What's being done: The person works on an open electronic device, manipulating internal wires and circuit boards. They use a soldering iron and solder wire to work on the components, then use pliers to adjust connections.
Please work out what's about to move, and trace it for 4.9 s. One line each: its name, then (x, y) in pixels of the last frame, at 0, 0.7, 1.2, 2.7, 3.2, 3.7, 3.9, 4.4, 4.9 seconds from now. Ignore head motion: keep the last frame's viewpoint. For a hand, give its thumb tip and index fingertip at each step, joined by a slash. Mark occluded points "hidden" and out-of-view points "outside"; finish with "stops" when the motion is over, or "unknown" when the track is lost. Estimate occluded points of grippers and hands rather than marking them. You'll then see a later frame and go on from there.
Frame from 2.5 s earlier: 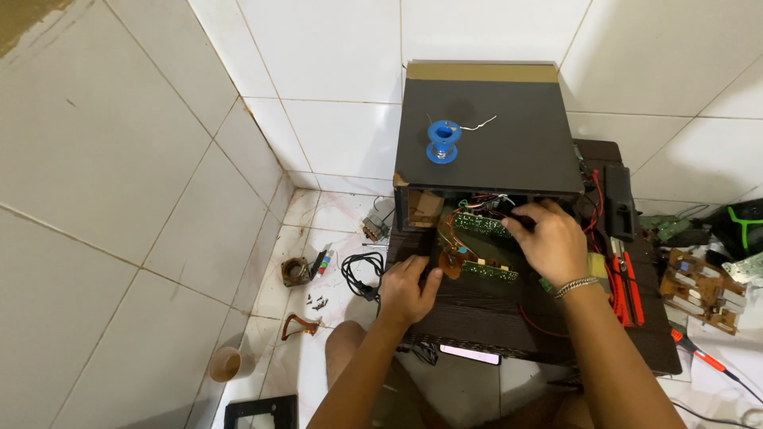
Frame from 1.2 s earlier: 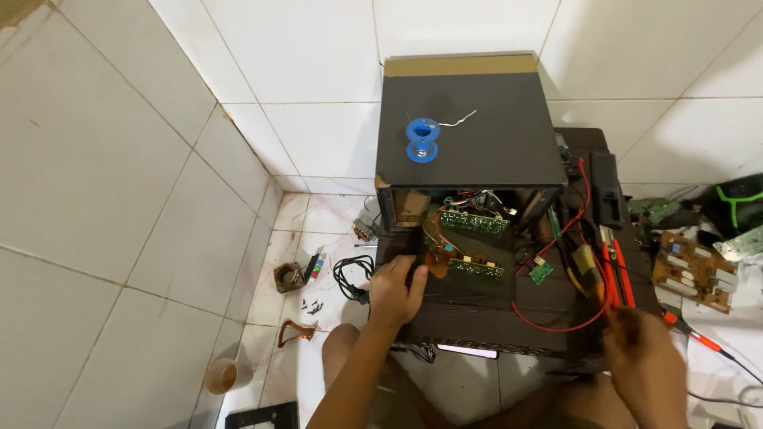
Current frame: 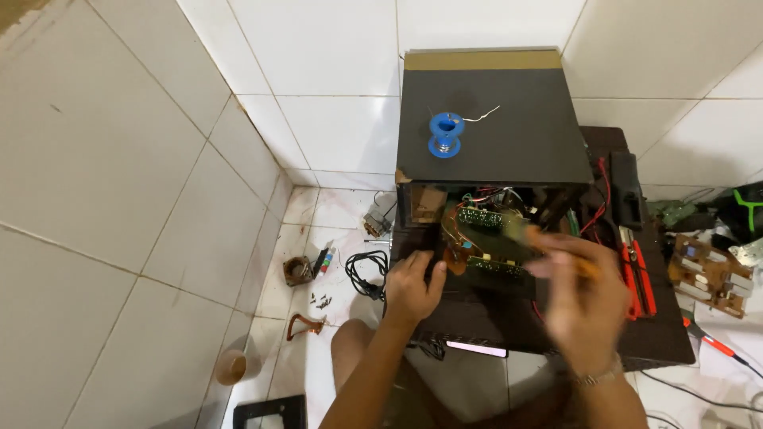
orange-handled brush: (551, 248) (666, 222) (567, 225) stops
black test probe with lead: hidden hidden hidden hidden (606, 357) (581, 399) (555, 389) (473, 360) (437, 334)
left hand: (444, 264)/(435, 257) (437, 263)/(433, 253) (436, 264)/(432, 254) (443, 278)/(440, 257) (609, 327)/(625, 353) (582, 367)/(593, 380) (549, 387)/(530, 356) (495, 339)/(497, 327) (451, 314)/(468, 308)
right hand: (556, 251)/(547, 243) (686, 259)/(690, 244) (611, 213)/(606, 190) (664, 339)/(652, 324) (624, 407)/(628, 394) outside outside/(729, 395) (565, 284)/(570, 267) (594, 289)/(596, 276)

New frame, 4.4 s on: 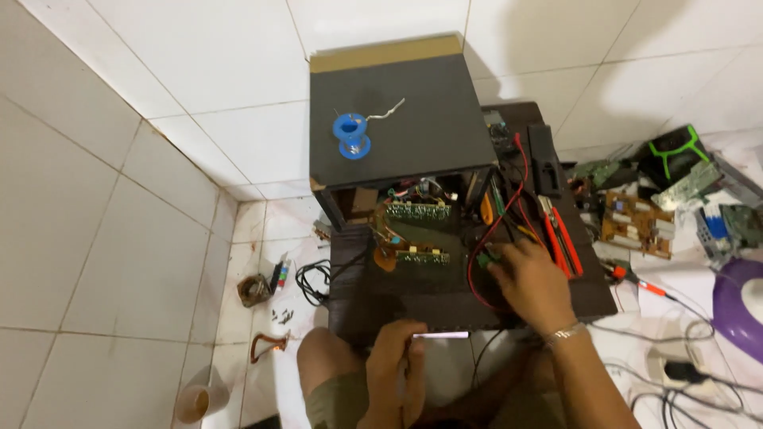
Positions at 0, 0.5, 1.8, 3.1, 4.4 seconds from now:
black test probe with lead: (404, 369) (370, 349) (343, 320) (391, 327) (392, 321)
red test probe with lead: hidden hidden (547, 229) (429, 272) (436, 279)
left hand: (423, 345)/(426, 332) (380, 327)/(399, 317) (340, 320)/(355, 288) (408, 305)/(398, 289) (407, 300)/(398, 287)
right hand: (494, 274)/(498, 257) (525, 272)/(527, 260) (548, 233)/(549, 220) (422, 277)/(426, 271) (426, 277)/(429, 275)

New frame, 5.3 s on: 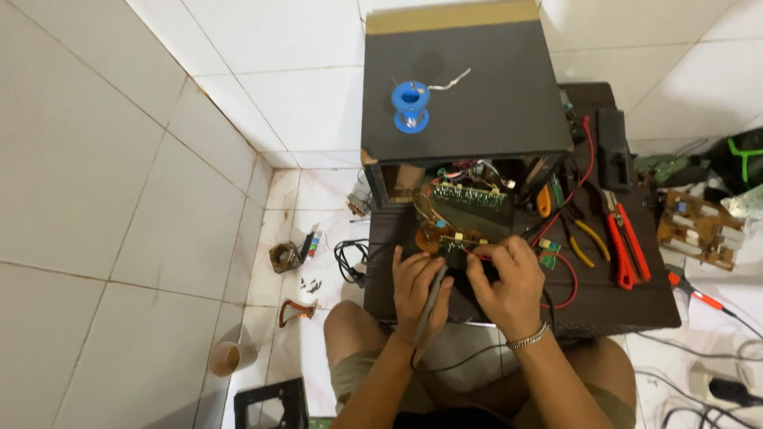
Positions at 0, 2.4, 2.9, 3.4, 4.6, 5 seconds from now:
black test probe with lead: (430, 300) hidden hidden hidden (400, 290) (396, 289)
red test probe with lead: (486, 257) (406, 282) (468, 296) (533, 312) (520, 209) (522, 202)
left hand: (452, 275)/(442, 257) (403, 275)/(404, 276) unknown

